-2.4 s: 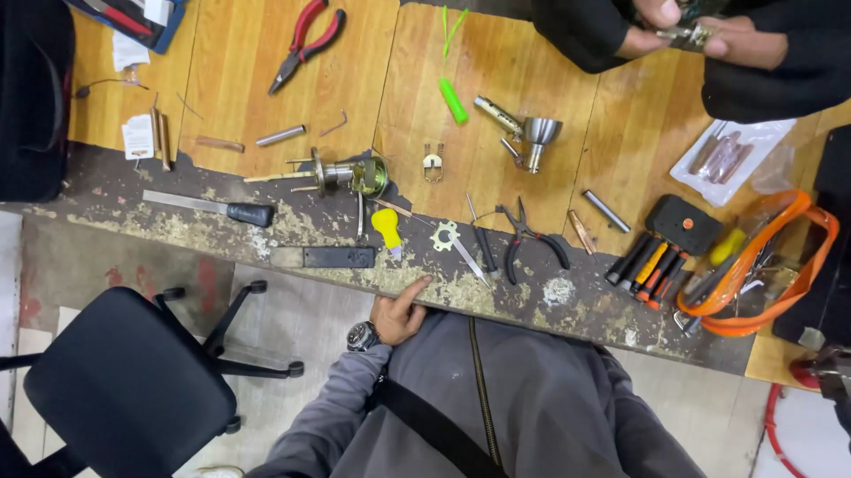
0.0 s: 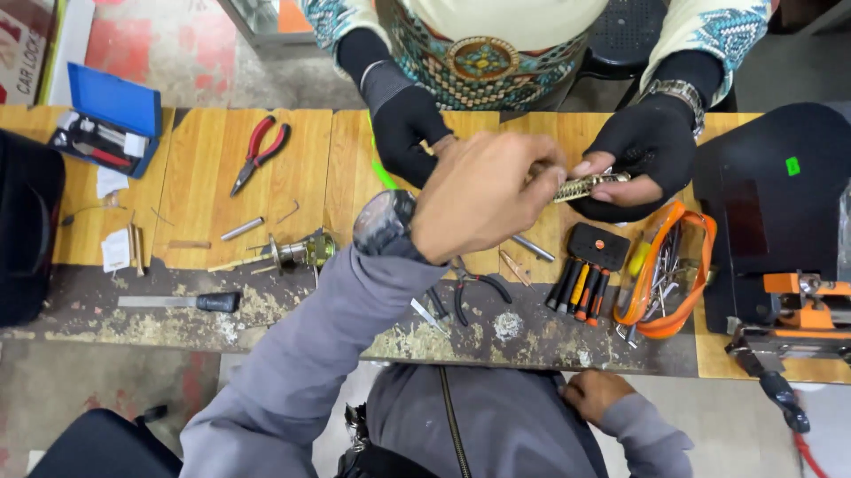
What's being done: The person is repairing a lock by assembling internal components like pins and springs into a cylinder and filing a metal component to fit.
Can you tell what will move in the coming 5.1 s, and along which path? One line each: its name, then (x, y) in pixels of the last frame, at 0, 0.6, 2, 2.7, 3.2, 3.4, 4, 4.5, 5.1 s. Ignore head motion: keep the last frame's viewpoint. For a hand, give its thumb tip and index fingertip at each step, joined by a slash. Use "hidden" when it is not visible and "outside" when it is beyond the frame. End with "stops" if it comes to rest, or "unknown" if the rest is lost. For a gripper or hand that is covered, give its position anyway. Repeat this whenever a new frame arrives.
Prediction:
brass lock cylinder: (574, 189) (504, 267) (492, 276) (487, 273) (482, 272) (482, 271) (490, 273) (495, 265) (422, 219)
silver key: (616, 177) (536, 310) (547, 262) (540, 259) (535, 269) (535, 266) (534, 254) (515, 255) (493, 262)
left hand: (560, 173)/(565, 171) (511, 287)/(533, 264) (473, 286)/(459, 254) (472, 281)/(458, 254) (468, 279)/(459, 249) (470, 278)/(460, 249) (482, 280)/(490, 255) (473, 279)/(468, 257) (363, 198)/(366, 197)
right hand: (558, 385)/(568, 390) (536, 354)/(544, 332) (543, 271)/(552, 261) (535, 268)/(544, 261) (528, 276)/(533, 261) (528, 274)/(533, 258) (529, 269)/(532, 248) (509, 261)/(511, 249) (501, 265)/(507, 259)

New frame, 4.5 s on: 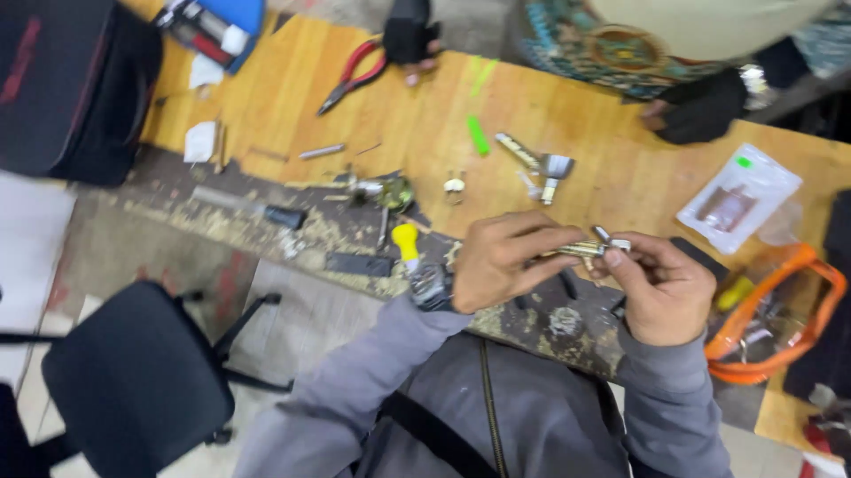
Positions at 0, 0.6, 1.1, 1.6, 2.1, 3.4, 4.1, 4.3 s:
brass lock cylinder: (569, 250) (482, 177) (450, 150) (482, 251) (471, 277) (476, 273) (439, 162) (434, 162)
silver key: (616, 246) (580, 246) (560, 262) (563, 251) (532, 262) (550, 270) (642, 264) (584, 252)
left hand: (577, 259)/(581, 234) (451, 145)/(454, 144) (453, 161)/(450, 149) (490, 253)/(501, 234) (493, 276)/(500, 251) (489, 272)/(510, 270) (440, 172)/(436, 155) (457, 193)/(456, 179)
right hand: (608, 250)/(613, 238) (589, 252)/(597, 248) (570, 271)/(578, 258) (577, 265)/(583, 252) (524, 269)/(527, 259) (546, 275)/(549, 263) (655, 279)/(662, 269) (589, 267)/(602, 266)

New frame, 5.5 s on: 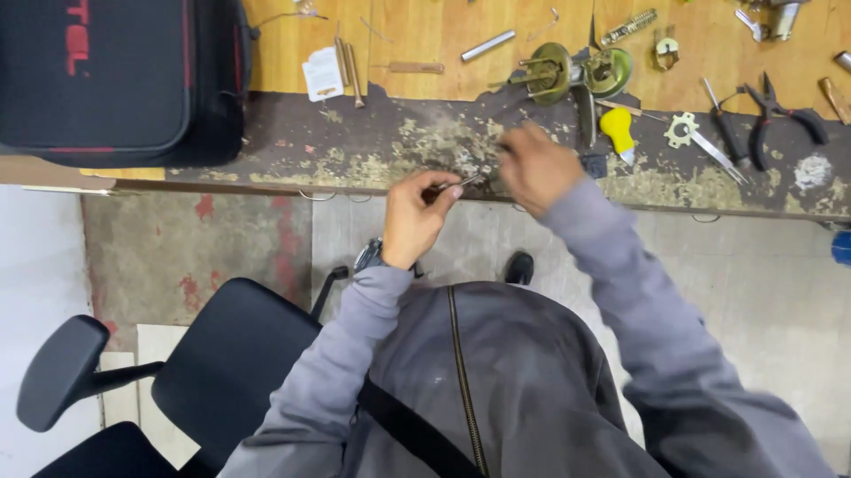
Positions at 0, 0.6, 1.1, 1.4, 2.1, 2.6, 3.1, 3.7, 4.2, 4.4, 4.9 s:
silver key: (460, 182) (507, 181) (503, 182) (501, 181) (498, 183) (500, 180) (498, 182) (499, 180) (500, 181) (495, 182) (503, 180)
flat metal file with black handle: (500, 146) (534, 188) (523, 175) (512, 173) (507, 166) (509, 169) (507, 169) (511, 164) (509, 170) (507, 171) (535, 160)
left hand: (458, 189)/(459, 179) (499, 183)/(507, 178) (499, 183)/(509, 179) (501, 183)/(506, 179) (498, 182)/(500, 183) (501, 184)/(504, 177) (502, 183)/(502, 176) (501, 184)/(499, 184) stops
right hand: (503, 160)/(502, 146) (545, 217)/(540, 194) (526, 205)/(527, 177) (521, 208)/(521, 179) (526, 205)/(520, 177) (528, 207)/(522, 182) (523, 203)/(518, 179) (535, 190)/(529, 166) (528, 201)/(520, 180) (528, 215)/(522, 188) (547, 192)/(539, 164)

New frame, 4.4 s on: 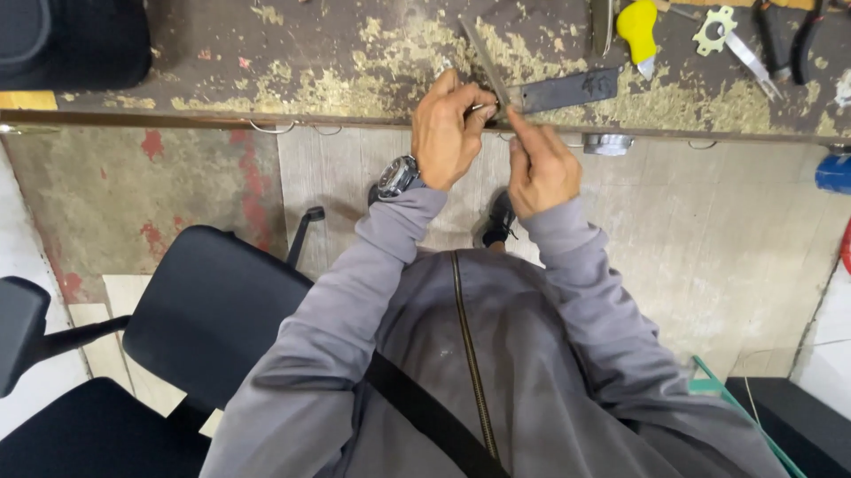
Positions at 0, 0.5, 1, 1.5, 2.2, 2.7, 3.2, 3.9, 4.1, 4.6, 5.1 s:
silver key: (484, 106) (493, 103) (483, 110) (487, 102) (631, 101) (787, 58) outside outside outside outside outside
flat metal file with black handle: (500, 90) (536, 75) (495, 91) (525, 51) outside stops
left hand: (493, 106)/(489, 105) (486, 108)/(488, 108) (492, 105)/(488, 106) (491, 103)/(492, 96) (638, 96)/(646, 79) outside outside outside outside outside outside
right hand: (523, 146)/(516, 113) (547, 118)/(538, 81) (520, 137)/(512, 105) (538, 99)/(528, 63) (626, 111)/(639, 87) (798, 75)/(805, 65) outside outside outside outside outside

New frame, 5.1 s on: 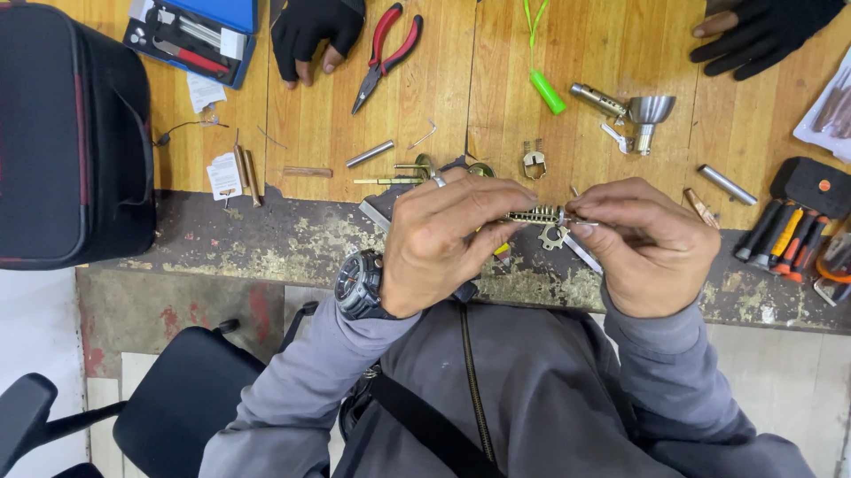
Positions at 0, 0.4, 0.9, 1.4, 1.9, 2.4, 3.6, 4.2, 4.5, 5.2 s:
brass lock cylinder: (532, 215) (528, 213) (482, 199) (498, 211) (487, 214) (492, 215) (516, 223) (525, 226) (524, 225) (477, 118)
silver key: (580, 220) (578, 219) (628, 199) (574, 219) (561, 224) (563, 231) (561, 221) (561, 233) (561, 234) (648, 205)
left hand: (526, 218)/(529, 201) (530, 220)/(528, 197) (504, 217)/(502, 187) (527, 235)/(529, 207) (515, 233)/(519, 209) (516, 239)/(520, 210) (531, 230)/(536, 205) (532, 232)/(532, 226) (531, 228)/(531, 225) (477, 128)/(478, 118)
right hand: (567, 219)/(584, 211) (566, 220)/(582, 211) (634, 207)/(644, 197) (600, 213)/(605, 222) (595, 219)/(584, 225) (603, 232)/(600, 229) (557, 224)/(546, 227) (552, 234)/(547, 227) (553, 234)/(549, 224) (664, 216)/(667, 230)

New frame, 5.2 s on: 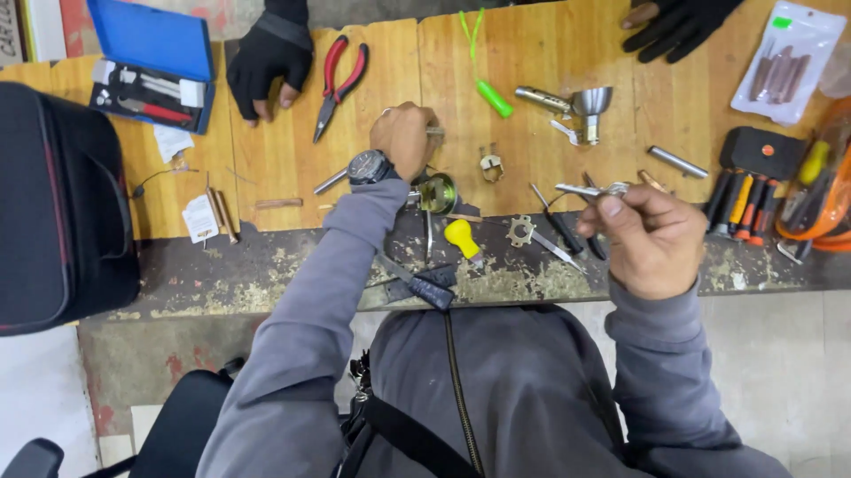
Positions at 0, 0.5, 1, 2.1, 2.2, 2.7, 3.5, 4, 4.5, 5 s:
silver key: (590, 191) (506, 250) (374, 286) (376, 289) (375, 290) (379, 288) stops
flat metal file with black handle: (403, 275) (403, 275) (353, 292) (351, 321) (350, 322) (348, 317) (347, 318) (344, 323) (354, 364) (355, 320)
left hand: (434, 139)/(434, 130) (486, 239)/(489, 227) (363, 297)/(369, 288) (369, 292)/(377, 288) (369, 292)/(377, 287) (373, 287)/(379, 285) (370, 288)/(379, 288) (370, 291)/(378, 287) (367, 292)/(377, 291) (373, 288)/(379, 285)
right hand: (606, 200)/(612, 212) (512, 257)/(521, 253) (414, 281)/(412, 262) (392, 301)/(392, 271) (391, 302)/(391, 271) (394, 302)/(389, 274) (395, 296)/(391, 265) (392, 306)/(390, 275) (404, 340)/(403, 307) (413, 300)/(411, 282)

